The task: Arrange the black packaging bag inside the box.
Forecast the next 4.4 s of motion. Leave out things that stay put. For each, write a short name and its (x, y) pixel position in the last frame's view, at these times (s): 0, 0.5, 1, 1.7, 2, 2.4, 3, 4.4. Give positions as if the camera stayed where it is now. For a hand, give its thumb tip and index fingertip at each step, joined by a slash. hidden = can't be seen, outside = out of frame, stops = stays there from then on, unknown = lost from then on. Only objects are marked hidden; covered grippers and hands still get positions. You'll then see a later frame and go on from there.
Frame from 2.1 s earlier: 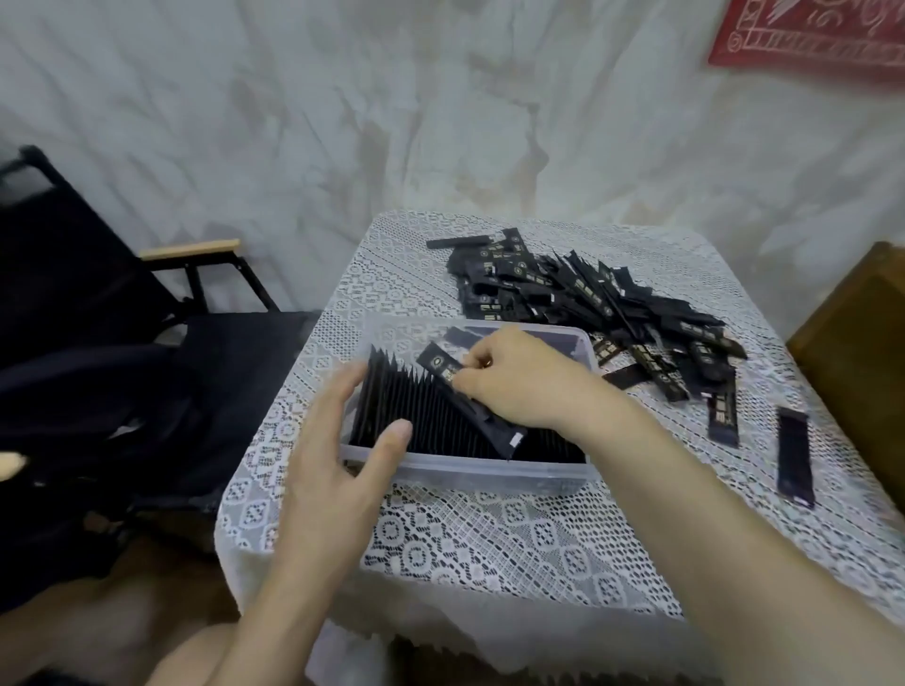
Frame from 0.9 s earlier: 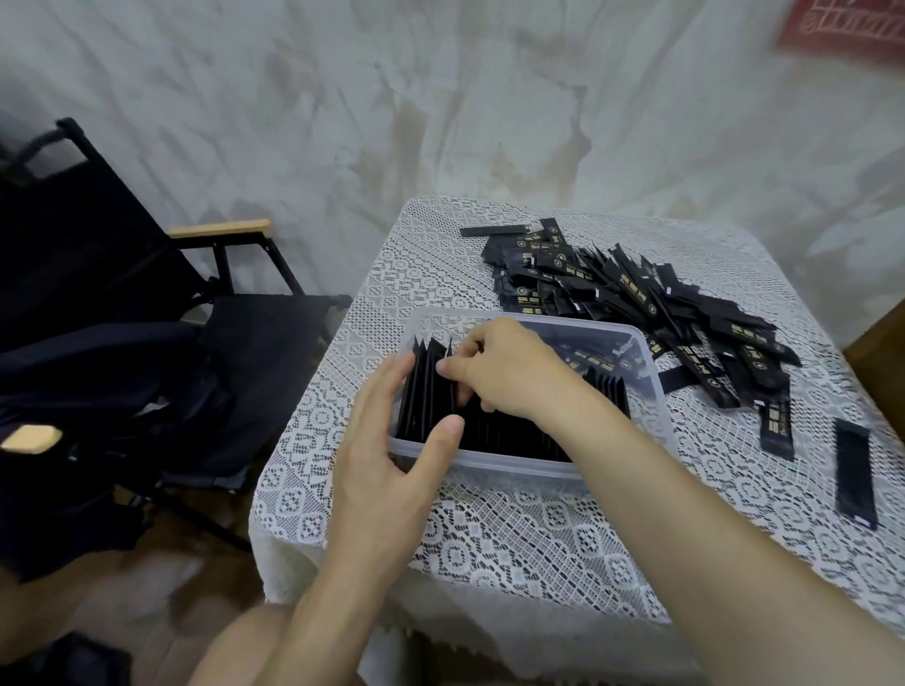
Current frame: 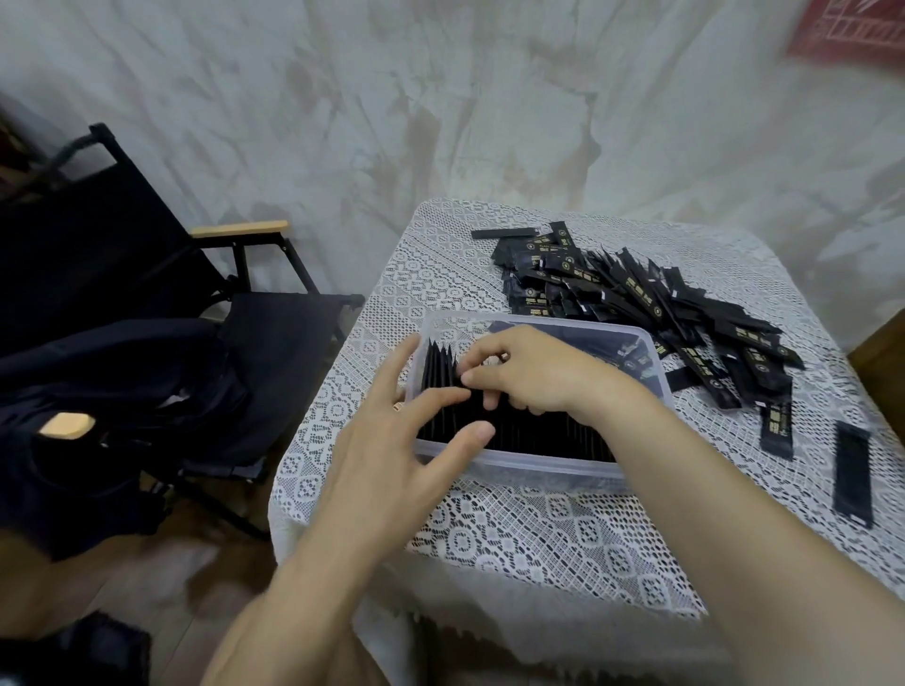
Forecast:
black packet with gold print: (481, 396) (558, 409) (523, 404) (476, 404) (475, 409) (475, 409) hidden hidden
left hand: (490, 432)/(479, 395) (473, 465)/(455, 421) (475, 463)/(463, 431) (495, 477)/(468, 434) (498, 481)/(482, 412) (494, 481)/(478, 428) (494, 482)/(472, 449) (501, 482)/(485, 453)
right hand: (462, 370)/(455, 376) (514, 382)/(499, 362) (512, 377)/(518, 391) (458, 379)/(483, 398) (486, 401)/(472, 408) (476, 406)/(465, 411) (531, 370)/(507, 371) (812, 456)/(862, 452)

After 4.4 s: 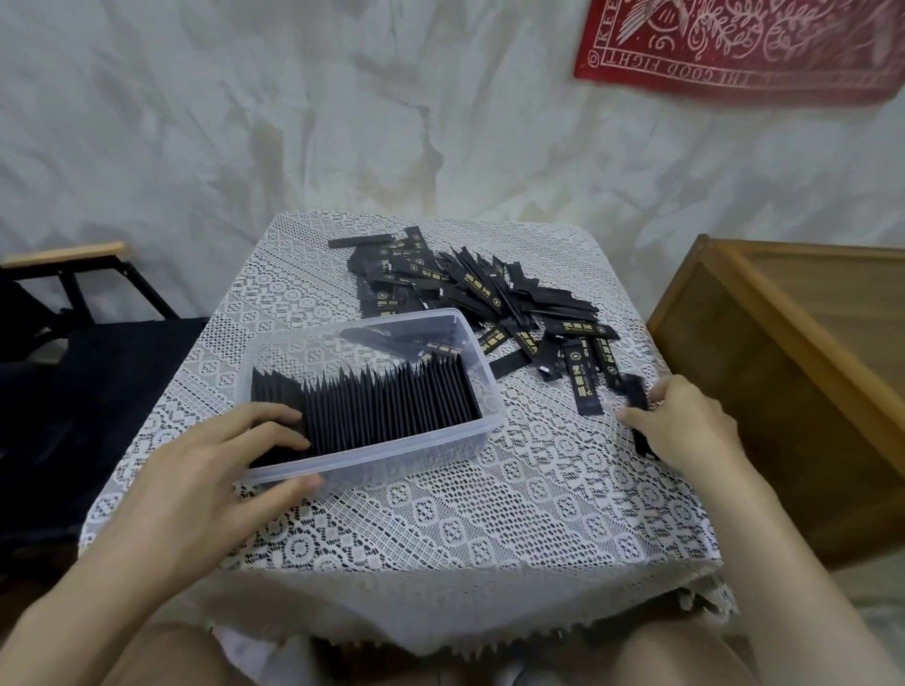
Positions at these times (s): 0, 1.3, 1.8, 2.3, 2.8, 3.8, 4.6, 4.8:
bunch of black packets: (639, 413) (547, 379) (527, 388) (522, 399) (504, 324) (300, 411) stops
left hand: (314, 480)/(312, 456) (314, 480)/(309, 456) (314, 480)/(310, 454) (315, 479)/(310, 454) (316, 479)/(310, 452) (316, 476)/(315, 412) (318, 477)/(317, 407) (317, 477)/(320, 401)
right hand: (615, 410)/(652, 401) (528, 362)/(534, 373) (531, 372)/(532, 366) (494, 393)/(522, 373) (482, 307)/(483, 323) (318, 396)/(327, 412) (329, 405)/(324, 412) (323, 410)/(315, 413)

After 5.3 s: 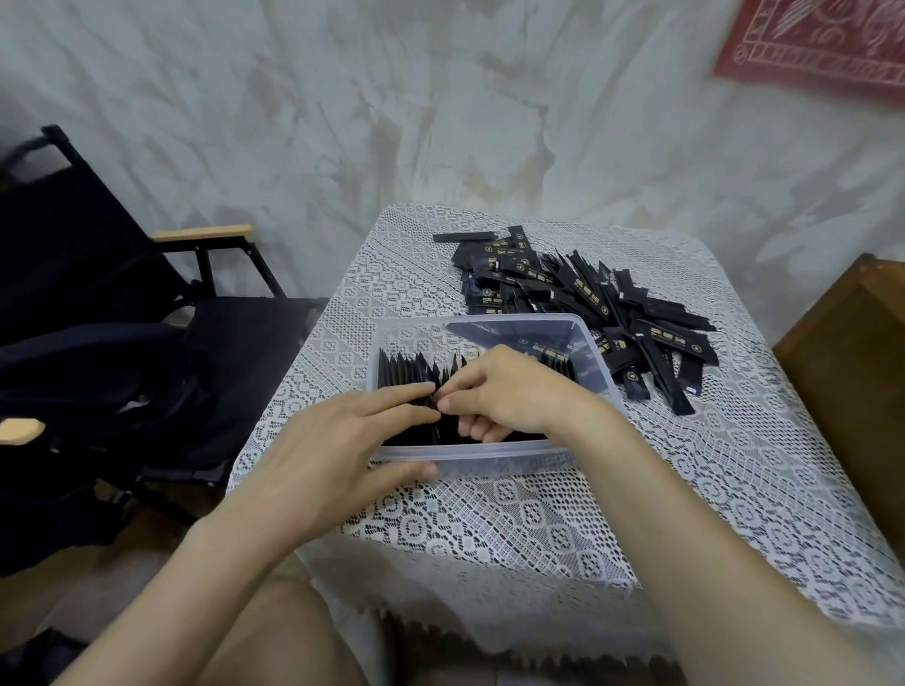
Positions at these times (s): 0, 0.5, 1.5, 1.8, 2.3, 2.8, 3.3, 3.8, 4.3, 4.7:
bunch of black packets: (667, 379) (667, 379) (667, 379) (667, 379) (653, 371) (632, 360) (612, 360) (615, 372) (648, 418) (646, 372)
left hand: (443, 468)/(447, 412) (441, 466)/(453, 415) (447, 475)/(449, 424) (453, 471)/(451, 427) (457, 467)/(448, 430) stops
right hand: (442, 398)/(432, 404) (427, 394)/(441, 408) (493, 357)/(491, 368) (660, 327)/(656, 333) (637, 356)/(648, 371) (613, 343)/(642, 383) (587, 355)/(615, 357) (589, 376)/(606, 382) (616, 410)/(624, 410) (623, 369)/(623, 369)

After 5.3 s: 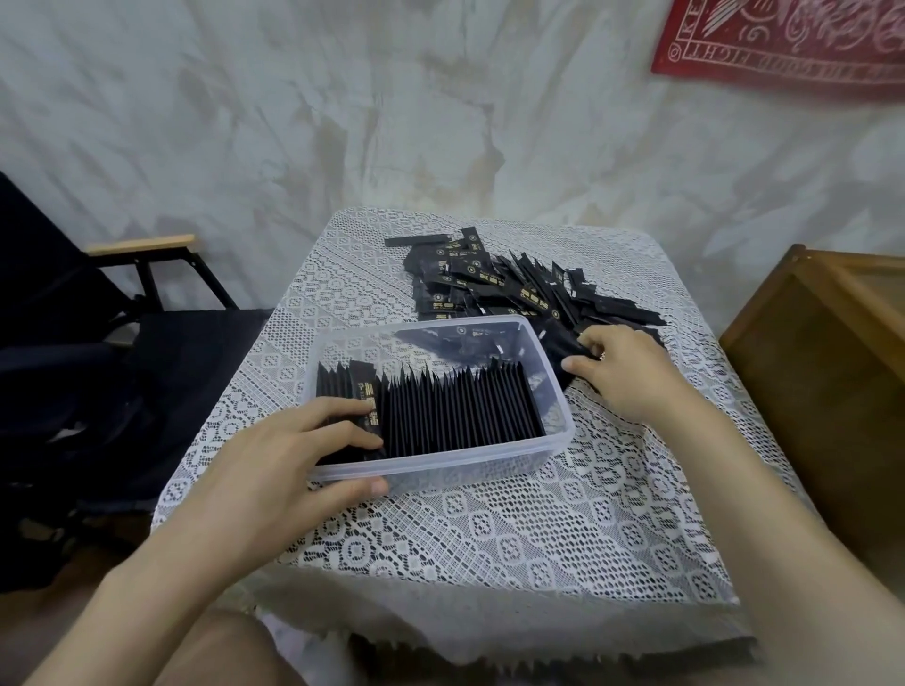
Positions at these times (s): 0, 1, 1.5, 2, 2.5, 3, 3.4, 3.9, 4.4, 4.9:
bunch of black packets: (570, 356) (575, 401) (513, 333) (391, 394) (394, 402) stops
left hand: (391, 485)/(389, 448) (389, 487)/(389, 448) (387, 485)/(390, 448) (388, 487)/(388, 442) (386, 492)/(394, 425) (384, 494)/(401, 413) (383, 491)/(400, 415) (385, 490)/(399, 406) (383, 492)/(403, 412) (388, 496)/(406, 407)
right hand: (563, 357)/(577, 365) (549, 399)/(570, 406) (500, 317)/(523, 338) (379, 381)/(410, 384) (402, 385)/(418, 407) (385, 389)/(400, 396) (381, 390)/(399, 399) (391, 393)/(400, 408) (404, 402)/(403, 405) (392, 392)/(398, 399)

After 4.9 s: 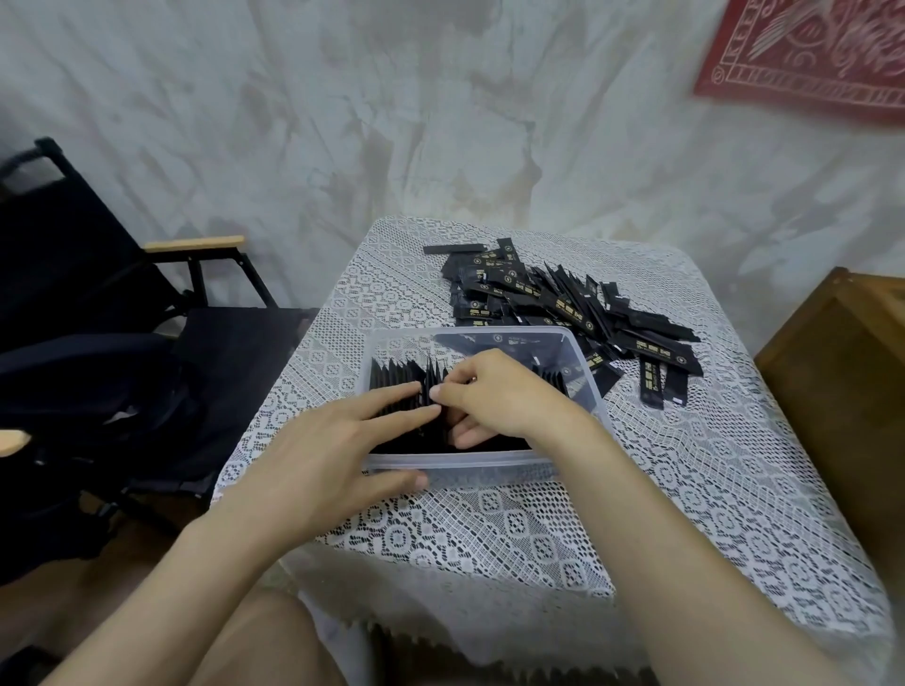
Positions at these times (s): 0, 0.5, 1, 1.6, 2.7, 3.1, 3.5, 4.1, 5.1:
bunch of black packets: (651, 382) (651, 382) (651, 382) (651, 382) (652, 383) (645, 390) (642, 408) (636, 406) (621, 400)
left hand: (434, 486)/(451, 405) (433, 486)/(451, 410) (448, 488)/(446, 416) (450, 482)/(447, 419) (451, 481)/(451, 425) (454, 476)/(453, 424) (454, 475)/(456, 417) (459, 466)/(464, 410) (457, 467)/(460, 407)
right hand: (435, 390)/(439, 398) (428, 396)/(439, 399) (460, 388)/(437, 397) (459, 395)/(438, 398) (636, 360)/(656, 325) (632, 364)/(639, 339) (627, 350)/(632, 344) (615, 395)/(642, 392) (580, 377)/(621, 404)

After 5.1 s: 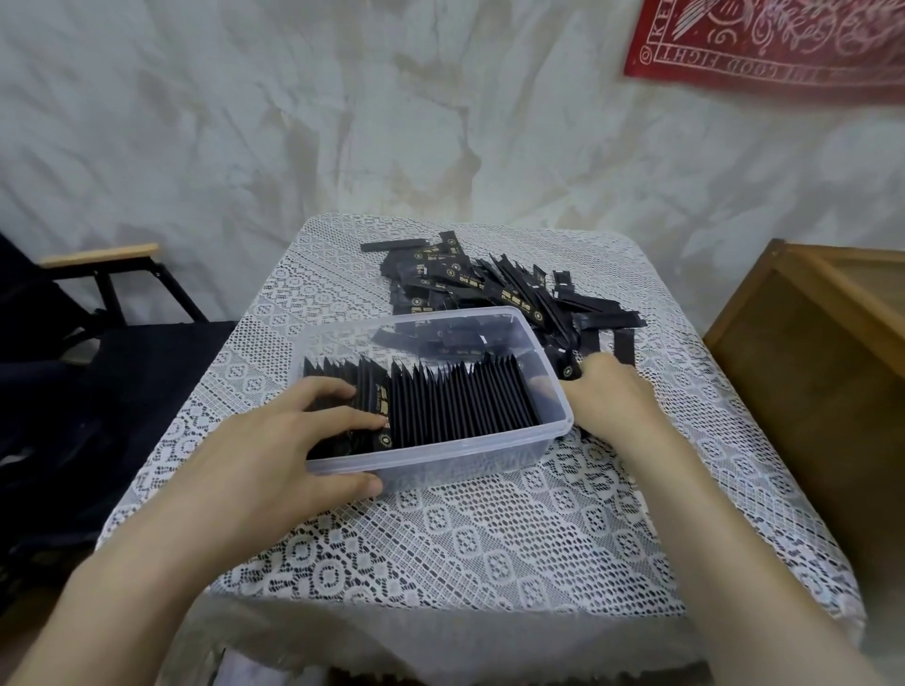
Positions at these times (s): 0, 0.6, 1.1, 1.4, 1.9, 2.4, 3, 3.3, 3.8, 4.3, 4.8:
bunch of black packets: (574, 392) (568, 395) (566, 396) (563, 395) (559, 394) (606, 336) (423, 375) (401, 379) (412, 384) (413, 386) (417, 378)
left hand: (391, 486)/(396, 415) (394, 487)/(397, 419) (396, 486)/(399, 417) (396, 486)/(401, 419) (391, 484)/(396, 423) (394, 485)/(398, 419) (400, 482)/(402, 404) (400, 483)/(402, 403) (401, 477)/(405, 380) (408, 475)/(411, 383) (406, 471)/(405, 376)
right hand: (530, 371)/(575, 396) (529, 387)/(558, 393) (520, 395)/(537, 400) (517, 394)/(533, 396) (512, 389)/(533, 390) (586, 314)/(580, 331) (423, 353)/(447, 371) (397, 355)/(409, 373) (401, 374)/(425, 394) (411, 358)/(440, 379) (419, 346)/(446, 381)

